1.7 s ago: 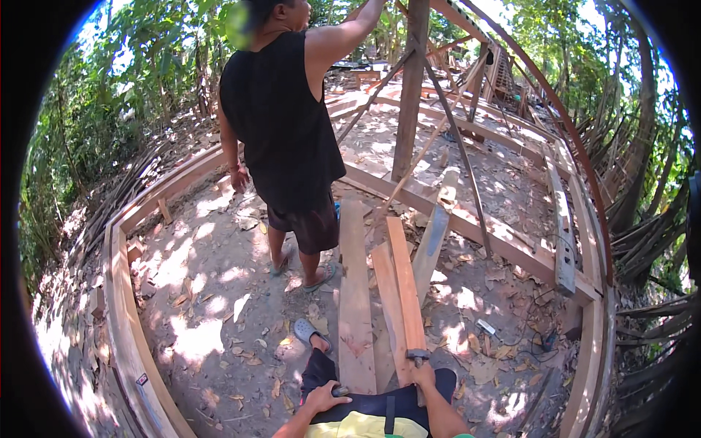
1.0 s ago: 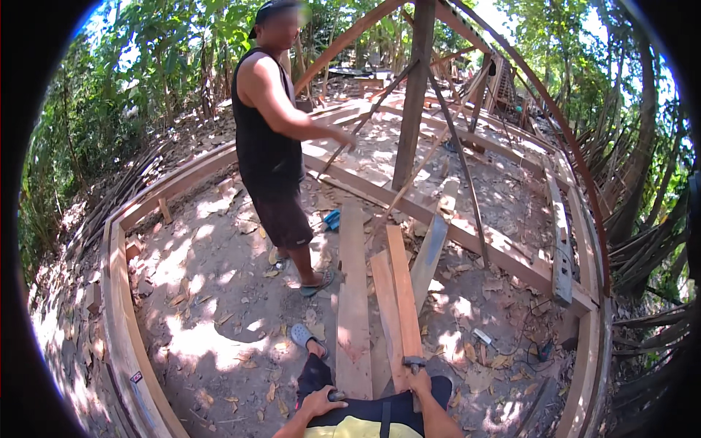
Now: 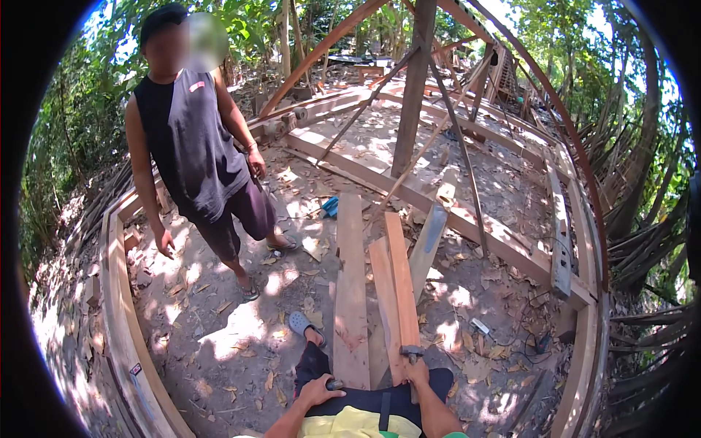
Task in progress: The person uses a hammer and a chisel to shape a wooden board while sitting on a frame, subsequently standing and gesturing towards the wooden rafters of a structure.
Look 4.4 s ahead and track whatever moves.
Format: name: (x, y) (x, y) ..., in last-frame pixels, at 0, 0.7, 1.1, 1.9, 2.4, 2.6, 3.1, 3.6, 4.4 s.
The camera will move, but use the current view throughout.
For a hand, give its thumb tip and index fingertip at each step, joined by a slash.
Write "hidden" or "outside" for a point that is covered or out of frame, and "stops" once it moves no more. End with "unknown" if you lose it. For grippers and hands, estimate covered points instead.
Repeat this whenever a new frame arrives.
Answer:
hammer with wooden handle: (413, 362) (414, 365) (414, 358) (415, 361) (420, 361) (417, 357) (439, 316) (417, 314) (394, 365)
wood chisel: (331, 385) (321, 364) (314, 327) (358, 320) (365, 326) (355, 331) (356, 332) (354, 334) (375, 326)
left hand: (346, 392)/(331, 377) (337, 366)/(320, 362) (329, 328)/(323, 326) (376, 321)/(366, 319) (379, 332)/(370, 330) (369, 338)/(361, 335) (367, 338)/(361, 336) (366, 344)/(363, 339) (383, 337)/(379, 332)
right hand: (405, 357)/(415, 358) (405, 360)/(418, 359) (406, 355)/(416, 354) (408, 359)/(418, 355) (414, 362)/(422, 356) (408, 360)/(411, 361) (410, 324)/(418, 313) (401, 322)/(406, 313) (387, 374)/(391, 374)

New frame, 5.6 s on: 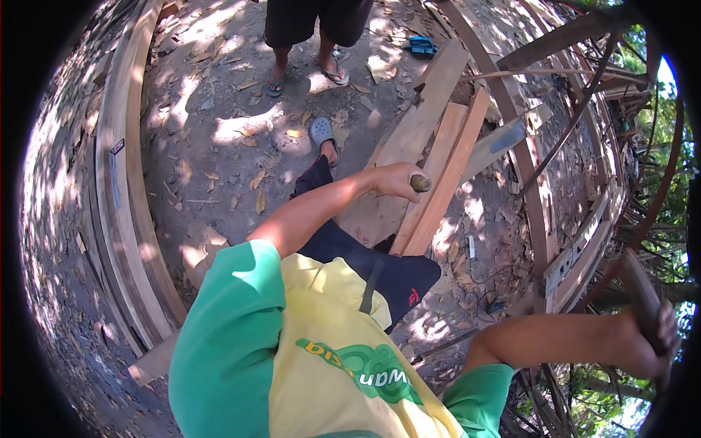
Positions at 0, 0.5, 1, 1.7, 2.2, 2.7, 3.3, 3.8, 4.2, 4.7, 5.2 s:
hammer with wooden handle: (651, 314) (392, 269) (409, 267) (463, 211) (457, 189) (578, 221) (586, 239) (461, 221) (411, 253) (410, 254) (407, 249)
wood chisel: (411, 184) (397, 143) (423, 172) (425, 173) (420, 178) (430, 178) (420, 179) (424, 178) (407, 185) (427, 183) (356, 173)
left hand: (416, 197)/(416, 190) (427, 144)/(418, 142) (452, 180)/(442, 169) (451, 177)/(445, 169) (441, 185)/(441, 171) (447, 189)/(446, 177) (441, 187)/(438, 176) (445, 189)/(441, 178) (424, 202)/(413, 190) (451, 195)/(435, 189) (380, 193)/(388, 167)
right hand: (636, 302)/(628, 302) (385, 272)/(389, 273) (399, 268)/(404, 267) (453, 207)/(457, 205) (464, 189)/(470, 190) (568, 209)/(562, 211) (590, 220)/(589, 225) (449, 224)/(450, 225) (404, 254)/(405, 257) (405, 256)/(412, 262) (399, 250)/(410, 253)

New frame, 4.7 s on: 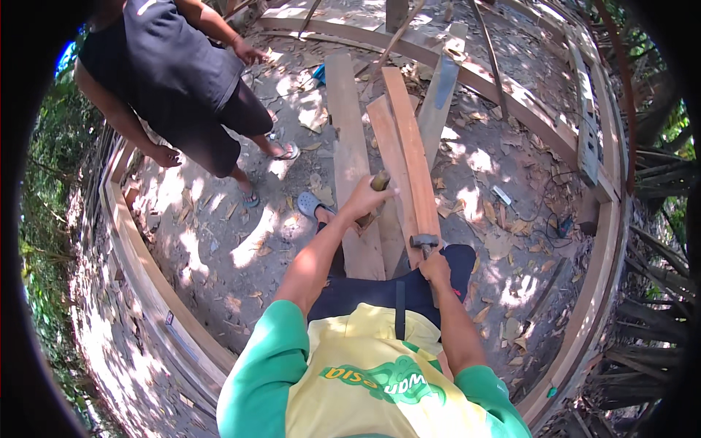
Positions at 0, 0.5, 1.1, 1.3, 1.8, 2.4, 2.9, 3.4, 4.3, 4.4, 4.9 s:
wood chisel: (372, 195) (322, 228) (328, 223) (327, 222) (331, 213) (328, 235) (332, 230) (333, 222) (330, 230) (330, 230) (288, 233)
left hand: (400, 187)/(386, 192) (352, 228)/(345, 202) (348, 226)/(345, 220) (343, 224)/(342, 216) (348, 220)/(345, 215) (353, 233)/(353, 218) (350, 231)/(349, 223) (350, 226)/(346, 222) (351, 232)/(345, 222) (353, 233)/(346, 222) (307, 212)/(297, 219)

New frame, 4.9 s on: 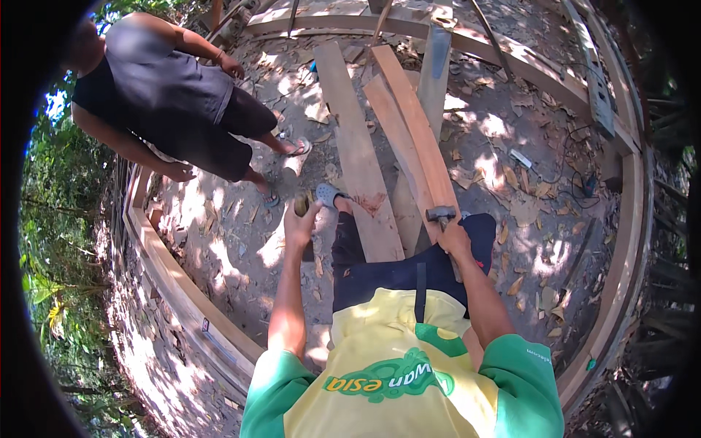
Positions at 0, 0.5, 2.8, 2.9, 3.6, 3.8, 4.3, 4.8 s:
hammer with wooden handle: (444, 224) (442, 226) (545, 52) (553, 48) (437, 230) stops
wood chisel: (305, 222) (361, 184) (384, 172) (385, 171) (349, 180) (366, 182) (362, 179) (352, 187)
left hand: (320, 199)/(312, 208) (381, 169)/(370, 175) (403, 161)/(391, 162) (405, 159)/(393, 159) (365, 167)/(358, 174) (386, 168)/(378, 176) (379, 164)/(370, 170) (370, 179)/(360, 182)
right hand: (441, 232)/(454, 225) (439, 234)/(449, 230) (503, 56)/(509, 61) (520, 29)/(525, 35) (436, 236)/(441, 237) (431, 238)/(441, 238) (425, 233)/(442, 239) (427, 232)/(443, 236)

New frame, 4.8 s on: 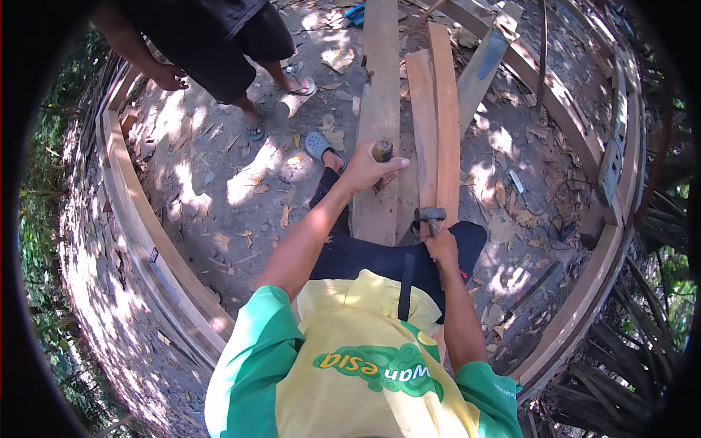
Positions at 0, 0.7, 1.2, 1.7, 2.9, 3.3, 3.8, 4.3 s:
hammer with wooden handle: (434, 228) (669, 269) (436, 213) (435, 232) (689, 261) (445, 221) (469, 185) (378, 121)
wood chisel: (382, 161) (379, 181) (389, 176) (334, 141) (403, 179) (358, 151) stops
left hand: (406, 161)/(394, 159) (396, 192)/(386, 186) (411, 189)/(412, 174) (329, 116)/(328, 123) (430, 185)/(415, 170) (382, 140)/(375, 150) (383, 128)/(373, 140) (379, 133)/(374, 140)
right hand: (425, 226)/(437, 234) (680, 246)/(679, 242) (425, 220)/(431, 217) (428, 241)/(431, 244) unknown

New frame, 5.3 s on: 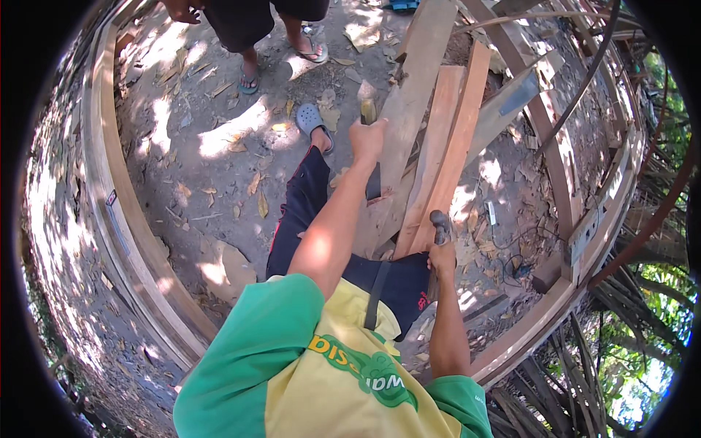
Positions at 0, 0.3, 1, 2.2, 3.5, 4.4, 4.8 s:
hammer with wooden handle: (440, 238) (437, 242) (432, 243) hidden (440, 239) hidden (440, 289)
wood chisel: (370, 147) (365, 176) (370, 177) (399, 216) (397, 207) (390, 209) (376, 171)
left hand: (387, 117)/(379, 124) (386, 130)/(373, 143) (392, 161)/(378, 167) (424, 230)/(410, 216) (427, 220)/(418, 209) (413, 224)/(403, 210) (400, 178)/(388, 175)

